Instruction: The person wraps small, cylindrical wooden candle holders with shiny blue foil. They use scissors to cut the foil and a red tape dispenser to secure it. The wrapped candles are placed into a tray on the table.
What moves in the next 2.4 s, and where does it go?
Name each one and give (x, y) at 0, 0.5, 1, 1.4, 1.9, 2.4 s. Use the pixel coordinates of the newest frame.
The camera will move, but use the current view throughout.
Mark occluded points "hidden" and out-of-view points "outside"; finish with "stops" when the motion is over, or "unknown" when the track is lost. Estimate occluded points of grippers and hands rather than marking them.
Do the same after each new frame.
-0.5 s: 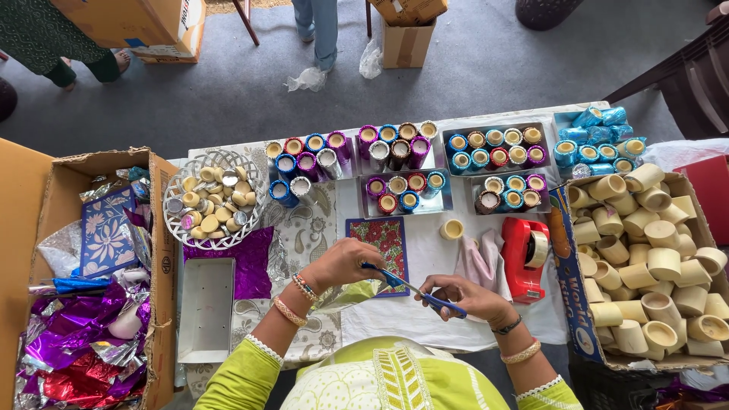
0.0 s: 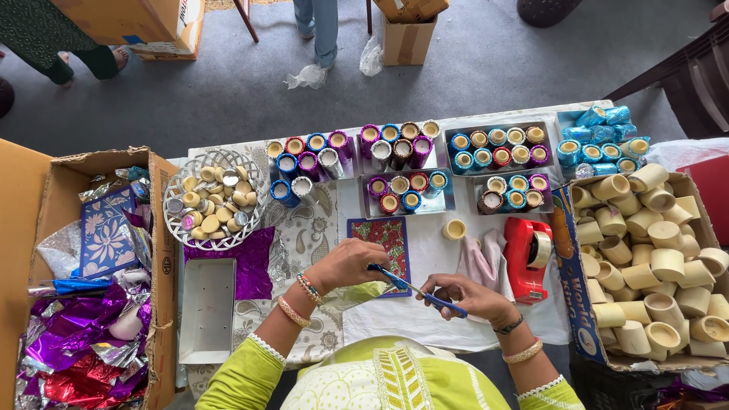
shiny blue foil sheet: (370, 284) (374, 283) (385, 280) (385, 285) (386, 263) (394, 263)

